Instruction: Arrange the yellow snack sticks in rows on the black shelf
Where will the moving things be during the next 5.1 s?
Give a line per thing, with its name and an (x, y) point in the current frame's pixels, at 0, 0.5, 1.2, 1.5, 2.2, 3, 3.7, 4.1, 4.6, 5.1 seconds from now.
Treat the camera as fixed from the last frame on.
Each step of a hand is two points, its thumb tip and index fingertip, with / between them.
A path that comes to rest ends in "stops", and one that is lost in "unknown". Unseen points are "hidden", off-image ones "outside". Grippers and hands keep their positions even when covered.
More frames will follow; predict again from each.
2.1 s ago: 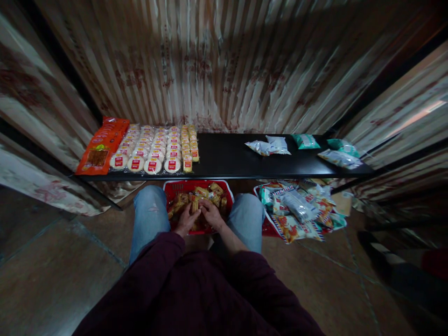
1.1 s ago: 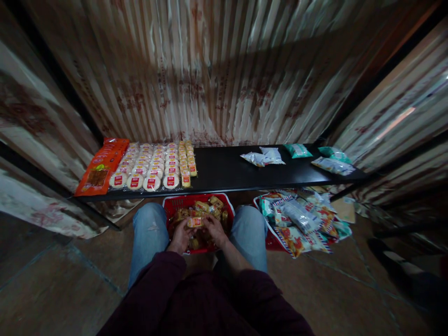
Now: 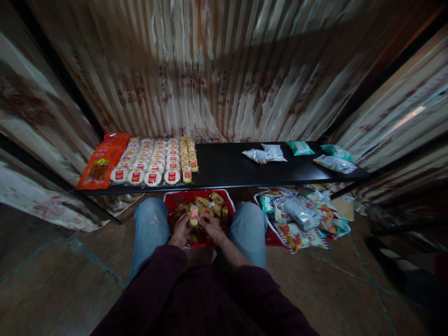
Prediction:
yellow wrapped snack stick: (194, 217) (194, 216) (193, 214) (192, 217) (194, 219) (196, 213) (204, 210) (207, 202) (207, 183) (203, 174)
left hand: (191, 212)/(191, 213) (192, 214)/(190, 216) (195, 216)/(195, 215) (190, 214)/(192, 214) (191, 218)/(191, 216) (196, 215)/(194, 216) (199, 214)/(200, 210) (200, 210)/(203, 202) (201, 195)/(204, 188) (203, 187)/(206, 179)
right hand: (197, 219)/(200, 221) (197, 220)/(199, 218) (198, 219)/(197, 214) (199, 217)/(198, 213) (200, 215)/(199, 213) (198, 220)/(198, 212) (207, 214)/(206, 207) (208, 208)/(208, 200) (208, 188)/(210, 180) (205, 179)/(205, 170)

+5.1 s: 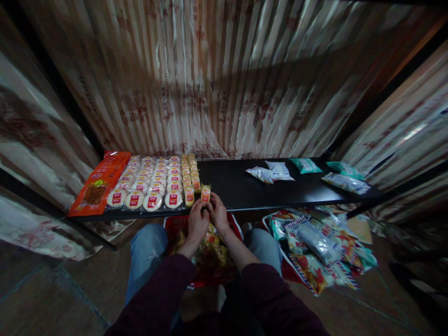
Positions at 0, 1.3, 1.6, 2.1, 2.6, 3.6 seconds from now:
yellow wrapped snack stick: (206, 195) (198, 191) (199, 189) (198, 191) stops
left hand: (206, 213)/(209, 204) (203, 207)/(206, 198) (203, 206)/(205, 198) (204, 206)/(205, 197) (203, 205)/(205, 197) (203, 257)/(205, 243)
right hand: (208, 202)/(208, 193) (203, 196)/(201, 190) (203, 195)/(202, 186) (203, 194)/(202, 186) (202, 197)/(200, 190) (213, 242)/(211, 239)

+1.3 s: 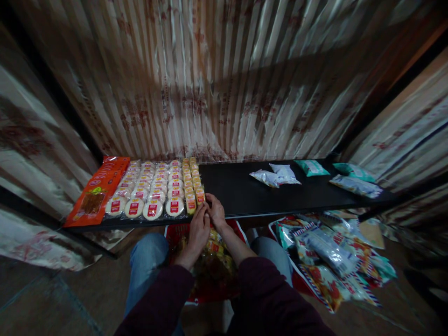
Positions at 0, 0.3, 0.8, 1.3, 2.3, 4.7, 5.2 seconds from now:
left hand: (206, 215)/(209, 205) (206, 215)/(208, 205) (207, 214)/(207, 204) (206, 213)/(207, 204) (207, 268)/(208, 252) (200, 247)/(197, 244) (200, 247)/(199, 241)
right hand: (205, 203)/(204, 196) (205, 201)/(204, 192) (205, 201)/(204, 192) (205, 204)/(202, 196) (217, 252)/(214, 248) (210, 247)/(211, 247) (211, 246)/(211, 246)

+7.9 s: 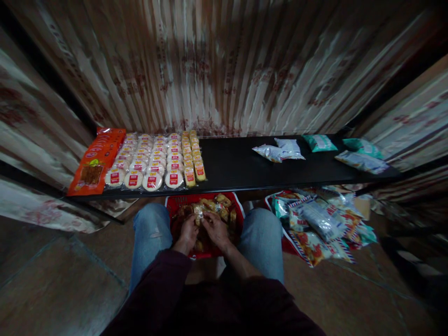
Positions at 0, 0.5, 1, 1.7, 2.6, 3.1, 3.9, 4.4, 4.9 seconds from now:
yellow wrapped snack stick: (198, 215) (204, 214) (208, 212) (210, 209) (207, 183) (204, 175) (202, 173) stops
left hand: (197, 216)/(196, 216) (199, 217)/(200, 214) (203, 218)/(203, 216) (204, 219)/(207, 212) (205, 197)/(206, 188) (202, 194)/(205, 182) (198, 192)/(202, 181) (197, 195)/(201, 181) (195, 195)/(199, 180)

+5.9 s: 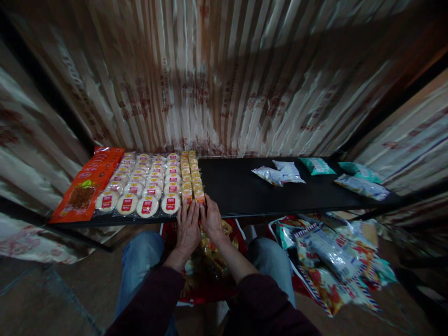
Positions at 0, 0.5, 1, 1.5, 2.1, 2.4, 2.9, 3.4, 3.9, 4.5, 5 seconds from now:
right hand: (202, 205)/(203, 195) (203, 207)/(203, 199) (203, 205)/(203, 197) (202, 204)/(203, 196) (203, 208)/(203, 199) (203, 208)/(202, 201) (200, 198)/(204, 185) (196, 193)/(198, 182) (195, 192)/(203, 180) (197, 194)/(204, 181) (204, 203)/(207, 193)

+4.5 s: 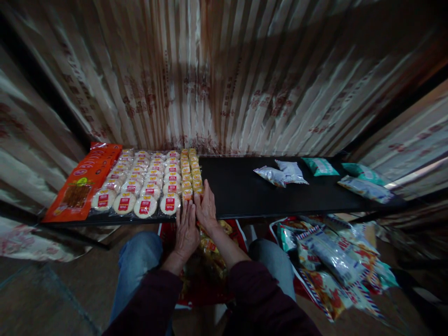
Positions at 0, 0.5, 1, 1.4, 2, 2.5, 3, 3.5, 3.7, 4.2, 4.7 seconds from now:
left hand: (191, 224)/(193, 206) (193, 225)/(199, 207) (193, 222)/(200, 205) (193, 222)/(199, 205) (194, 222)/(200, 205) (194, 222)/(200, 205) (194, 223)/(200, 206) (206, 244)/(211, 227) (206, 255)/(212, 238) (191, 253)/(192, 236) (195, 254)/(199, 239)
right hand: (197, 194)/(205, 181) (204, 204)/(207, 194) (204, 204)/(204, 201) (203, 204)/(204, 202) (203, 204)/(204, 196) (203, 205)/(204, 197) (204, 206)/(204, 197) (212, 227)/(208, 217) (212, 238)/(207, 229) (211, 241)/(211, 228) (211, 240)/(208, 232)

